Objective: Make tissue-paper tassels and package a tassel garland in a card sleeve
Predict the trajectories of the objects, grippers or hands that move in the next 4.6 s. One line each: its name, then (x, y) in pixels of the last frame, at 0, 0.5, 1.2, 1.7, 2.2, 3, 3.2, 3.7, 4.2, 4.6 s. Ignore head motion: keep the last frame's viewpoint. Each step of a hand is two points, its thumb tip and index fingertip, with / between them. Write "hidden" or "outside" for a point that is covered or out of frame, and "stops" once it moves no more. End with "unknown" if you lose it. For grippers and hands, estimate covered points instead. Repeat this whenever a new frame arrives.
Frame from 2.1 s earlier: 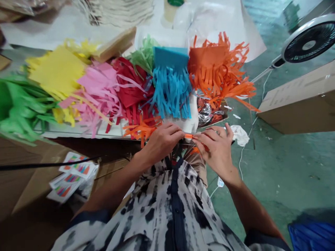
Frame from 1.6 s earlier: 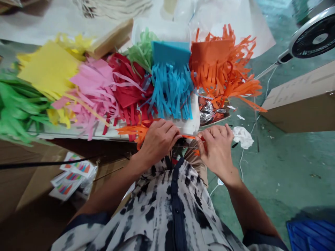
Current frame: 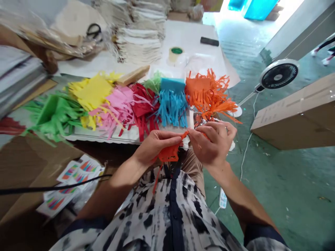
orange tissue-paper tassel: (174, 146) (174, 143) (158, 132) (154, 128) (154, 136) (160, 136) (162, 138) (165, 139) (169, 142) (175, 141)
left hand: (184, 139)/(185, 138) (177, 131)/(174, 133) (168, 114)/(166, 118) (154, 110)/(155, 113) (160, 120)/(160, 122) (173, 130)/(172, 131) (174, 131)/(173, 132) (177, 136)/(173, 132) (181, 136)/(184, 136) (186, 136)/(188, 141)
right hand: (191, 131)/(187, 134) (176, 122)/(175, 123) (175, 69)/(175, 72) (172, 70)/(176, 79) (160, 113)/(162, 110) (172, 128)/(173, 127) (174, 128)/(175, 129) (176, 135)/(178, 133) (186, 134)/(182, 133) (193, 129)/(191, 131)

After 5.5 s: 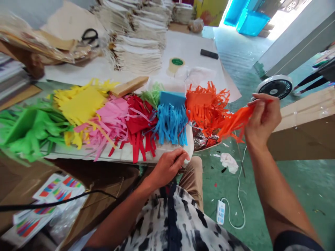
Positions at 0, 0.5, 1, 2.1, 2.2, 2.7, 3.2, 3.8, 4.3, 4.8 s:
orange tissue-paper tassel: (236, 120) (218, 117) (223, 125) stops
blue fringed tissue-paper piece: hidden hidden hidden (202, 23) (182, 73) (181, 172) (174, 211) (183, 157) (179, 159) (179, 157)
left hand: (188, 155)/(189, 162) (180, 145)/(181, 149) (171, 134)/(174, 126) (137, 121)/(139, 97) (137, 133)/(137, 98) (177, 178)/(168, 170) (172, 207)/(171, 187) (177, 172)/(187, 161) (169, 168)/(173, 164) (169, 153)/(165, 155)
right hand: (255, 103)/(246, 99) (207, 125)/(201, 116) (163, 148)/(168, 150) (193, 67)/(190, 58) (183, 110)/(182, 94) (197, 188)/(190, 181) (199, 208)/(205, 198) (192, 156)/(195, 146) (191, 169)/(187, 166) (190, 157)/(195, 163)

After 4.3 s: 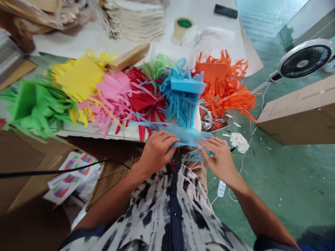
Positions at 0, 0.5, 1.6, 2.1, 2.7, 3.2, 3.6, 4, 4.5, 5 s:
left hand: (176, 146)/(180, 142) (175, 131)/(172, 133) (189, 151)/(196, 144) (153, 127)/(151, 131) (188, 143)/(191, 139) (179, 139)/(178, 139) (178, 132)/(174, 134) (179, 133)/(174, 133) (182, 139)/(190, 131) (170, 142)/(173, 132)
right hand: (199, 147)/(195, 145) (197, 136)/(202, 142) (205, 146)/(199, 138) (200, 148)/(198, 144) (200, 145)/(200, 144) (205, 142)/(204, 144) (202, 138)/(205, 142) (201, 143)/(196, 135) (202, 148)/(201, 140) (202, 146)/(201, 140)

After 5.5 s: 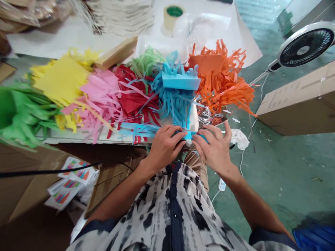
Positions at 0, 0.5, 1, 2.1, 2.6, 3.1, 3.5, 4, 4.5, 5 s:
blue fringed tissue-paper piece: (188, 135) (187, 138) (185, 138) (188, 137) (187, 138) (188, 137) (183, 146) (180, 165) (178, 172) (180, 152)
left hand: (184, 141)/(188, 133) (181, 140)/(182, 139) (173, 135)/(167, 136) (184, 136)/(183, 137) (179, 136)/(176, 136) (176, 137)/(183, 135) (177, 151)/(182, 148) (191, 156)/(189, 146) (190, 160)/(181, 155) (186, 143)/(181, 138)
right hand: (195, 140)/(194, 138) (193, 141)/(194, 140) (197, 138)/(198, 139) (194, 140)/(193, 139) (196, 136)/(197, 137) (198, 137)/(196, 133) (187, 149)/(184, 143) (199, 146)/(193, 145) (190, 144)/(185, 144) (183, 142)/(180, 140)

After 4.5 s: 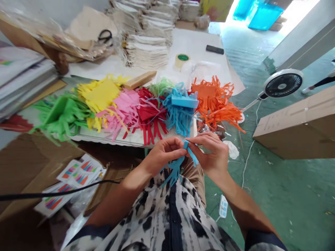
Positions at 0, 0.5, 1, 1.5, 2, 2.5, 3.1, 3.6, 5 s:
blue fringed tissue-paper piece: (179, 161) (181, 147) (165, 129) (152, 130) (152, 134) (159, 145) (171, 148) (175, 147) (233, 71)
left hand: (189, 151)/(182, 151) (186, 141)/(183, 139) (168, 117)/(164, 121) (160, 115)/(161, 119) (160, 126)/(160, 128) (172, 143)/(173, 142) (178, 148)/(179, 148) (186, 148)/(186, 143) (196, 139)/(200, 137)
right hand: (189, 142)/(185, 141) (184, 140)/(182, 139) (185, 81)/(185, 83) (182, 90)/(184, 90) (171, 109)/(171, 112) (176, 140)/(176, 140) (186, 149)/(187, 151) (191, 144)/(191, 146) (254, 78)/(259, 62)

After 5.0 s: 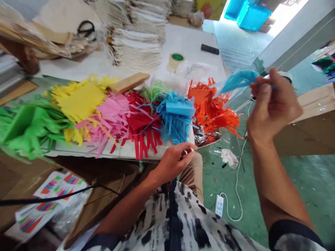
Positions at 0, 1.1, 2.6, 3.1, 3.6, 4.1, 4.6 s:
blue fringed tissue-paper piece: (238, 81) (217, 107) stops
blue fringed tissue-paper piece: hidden hidden (214, 91) (178, 160) (172, 209) (178, 155) (177, 153)
left hand: (195, 153)/(199, 149) (181, 150)/(183, 152) unknown
right hand: (263, 90)/(267, 72) (208, 136)/(209, 135) (228, 115)/(227, 111) (193, 168)/(188, 167) (193, 211)/(185, 189) (185, 146)/(193, 147) (186, 173)/(180, 160)

